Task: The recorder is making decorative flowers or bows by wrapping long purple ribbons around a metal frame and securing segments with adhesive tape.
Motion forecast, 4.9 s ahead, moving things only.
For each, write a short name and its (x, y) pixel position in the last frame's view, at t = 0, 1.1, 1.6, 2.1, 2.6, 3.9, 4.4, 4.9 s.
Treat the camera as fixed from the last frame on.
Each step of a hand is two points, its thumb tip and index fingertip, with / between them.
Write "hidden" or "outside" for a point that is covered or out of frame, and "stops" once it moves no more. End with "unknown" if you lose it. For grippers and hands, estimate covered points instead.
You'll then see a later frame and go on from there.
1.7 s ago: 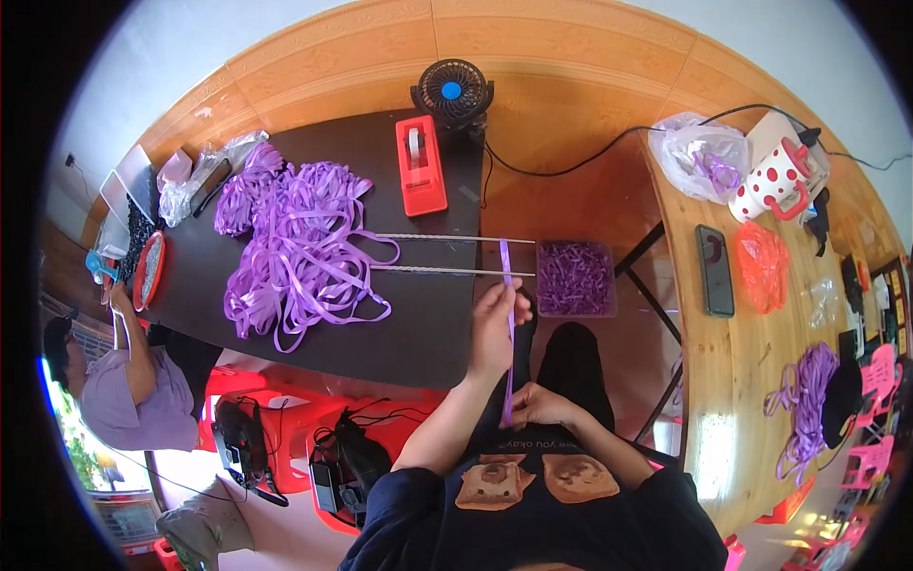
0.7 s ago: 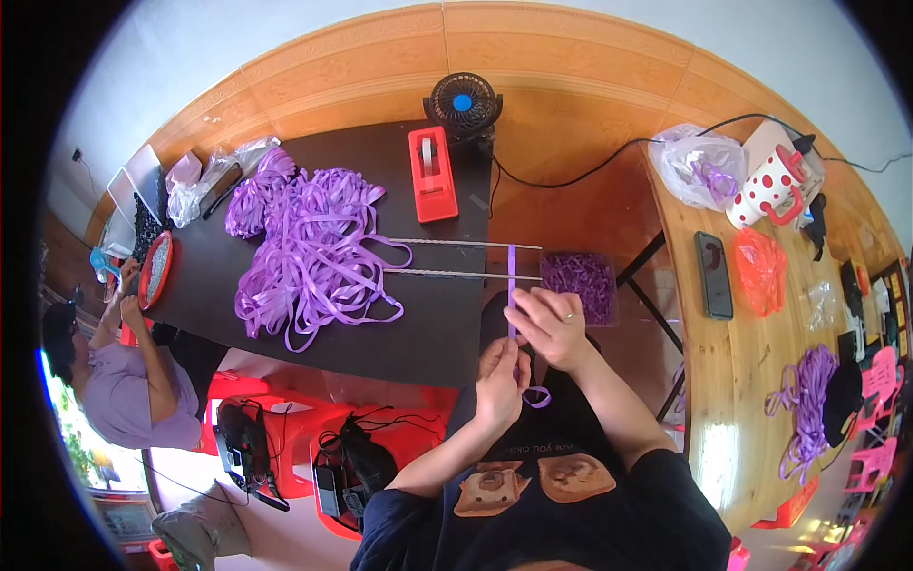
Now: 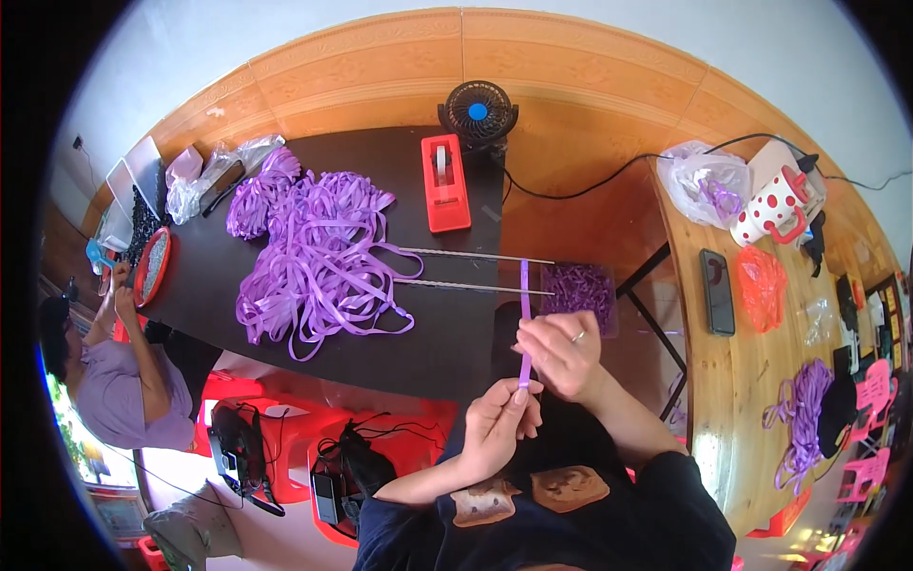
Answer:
purple ribbon: (525, 325) (525, 268) (523, 305) (522, 311) (520, 311) (533, 255) (528, 285) (520, 278)
left hand: (519, 393)/(538, 388) (526, 273)/(519, 254) (522, 323)/(531, 321) (523, 341)/(531, 338) (519, 364)/(521, 361) (532, 310)/(527, 295) (530, 277)/(527, 262) (521, 296)/(527, 288)
right hand: (525, 350)/(527, 336) (522, 266)/(517, 274) (543, 360)/(540, 368) (525, 375)/(522, 369) (518, 385)/(518, 390) (530, 229)/(538, 236) (522, 274)/(515, 276) (522, 316)/(517, 308)

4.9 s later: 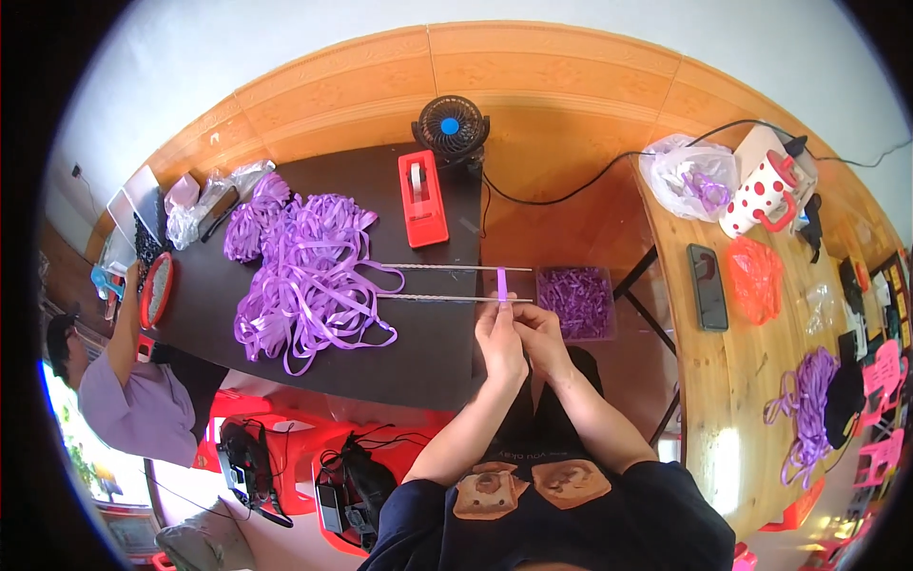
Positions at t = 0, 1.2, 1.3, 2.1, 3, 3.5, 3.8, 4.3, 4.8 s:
purple ribbon: (502, 287) (502, 290) (501, 290) (501, 288) (500, 290) (503, 296) (507, 307) (514, 311) hidden
left hand: (504, 304)/(510, 296) (472, 290)/(512, 297) (470, 290)/(511, 297) (479, 285)/(511, 293) (465, 289)/(508, 296) (469, 295)/(513, 302) stops
right hand: (506, 324)/(501, 317) (611, 261)/(626, 242) (631, 249)/(650, 225) (679, 272)/(710, 259) (550, 314)/(555, 289) (538, 296)/(539, 278) (469, 263)/(463, 255) (432, 209)/(439, 218) (434, 219)/(433, 228)

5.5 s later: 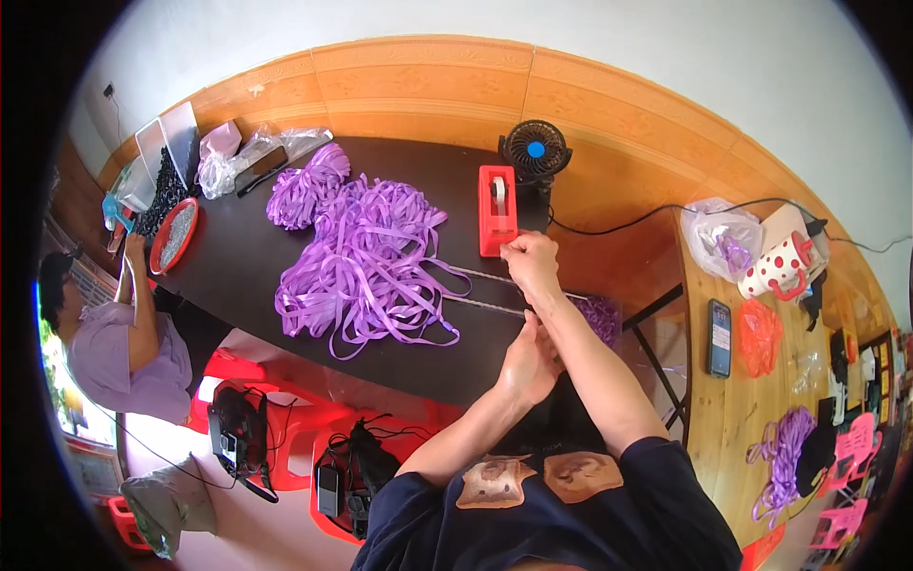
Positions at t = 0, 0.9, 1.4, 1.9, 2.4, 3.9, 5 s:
purple ribbon: hidden (556, 312) (555, 314) (556, 316) (556, 337) (556, 314) (556, 316)
piece of clear tape: (502, 243) (563, 302) (557, 304) (558, 307) hidden hidden hidden
right hand: (499, 251)/(503, 256) (570, 308)/(580, 319) (563, 312)/(566, 314) (561, 312)/(571, 316) (554, 311)/(569, 312) (583, 307)/(573, 303) (574, 315)/(564, 306)

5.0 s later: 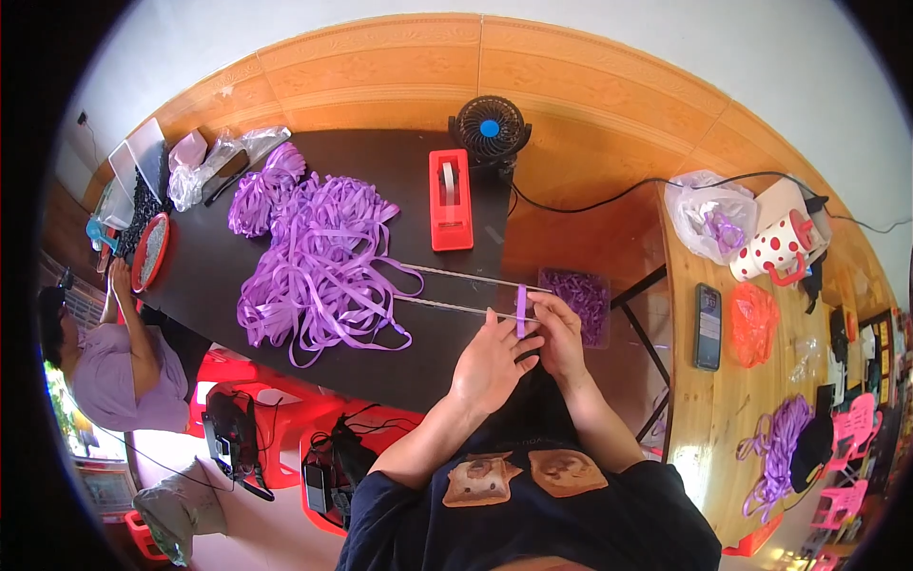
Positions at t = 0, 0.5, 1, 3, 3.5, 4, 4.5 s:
right hand: (541, 308)/(531, 299) (556, 301)/(545, 307) (534, 285)/(525, 268) (518, 303)/(512, 268) (535, 298)/(545, 262) (526, 297)/(522, 269) (550, 280)/(526, 266)

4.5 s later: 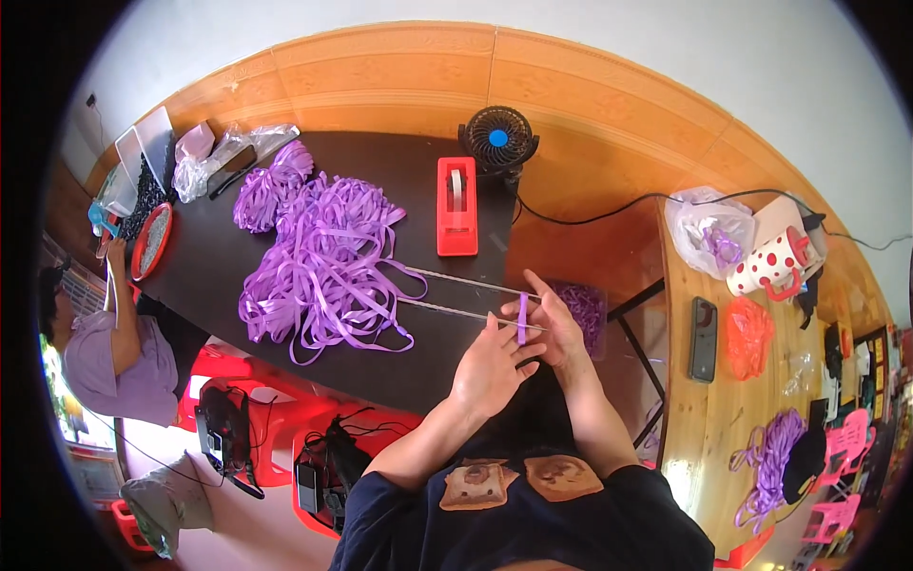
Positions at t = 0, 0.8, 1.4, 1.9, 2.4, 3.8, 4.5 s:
left hand: (488, 316)/(533, 324) (490, 317)/(532, 323) (488, 319)/(530, 326) (487, 319)/(531, 326) (487, 319)/(531, 326) (499, 405)/(502, 383) (491, 419)/(491, 413)
right hand: (552, 289)/(528, 275) (513, 309)/(516, 305) (520, 305)/(513, 299) (528, 317)/(527, 313) (534, 309)/(505, 262) (592, 341)/(593, 340) (544, 393)/(538, 388)

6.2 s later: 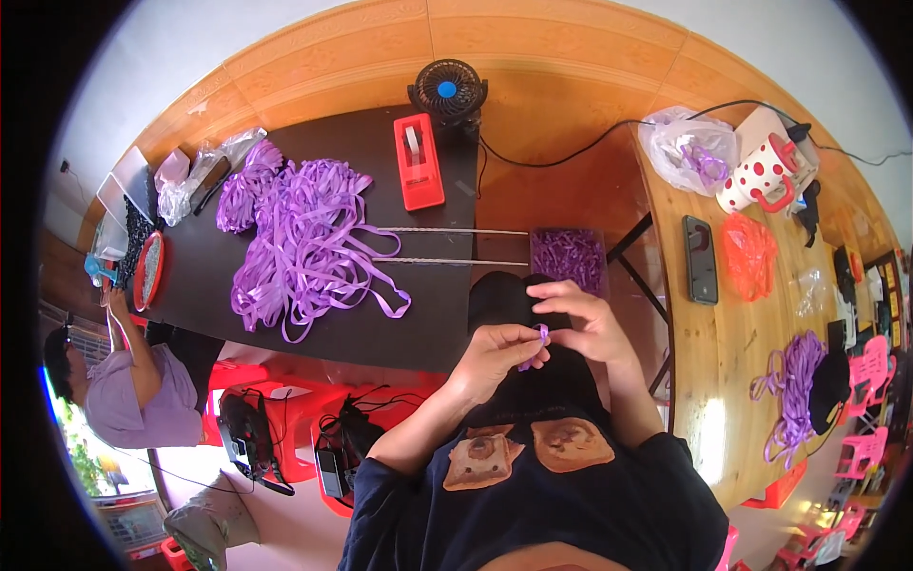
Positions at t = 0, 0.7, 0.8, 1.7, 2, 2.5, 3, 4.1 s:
purple ribbon: (538, 347) (524, 256) (522, 253) (510, 284) (509, 301) (500, 318) (501, 324) (507, 319)
left hand: (536, 344)/(547, 340) (522, 277)/(527, 271) (520, 276)/(525, 270) (516, 334)/(520, 327) (513, 364)/(519, 362) (504, 378)/(508, 374) (498, 369)/(496, 363) (505, 283)/(511, 279)
right hand: (556, 335)/(541, 313) (538, 228)/(529, 216) (533, 228)/(525, 216) (496, 280)/(495, 274) (492, 314)/(493, 313) (501, 398)/(500, 401) (495, 419)/(499, 421) (507, 418)/(507, 414)

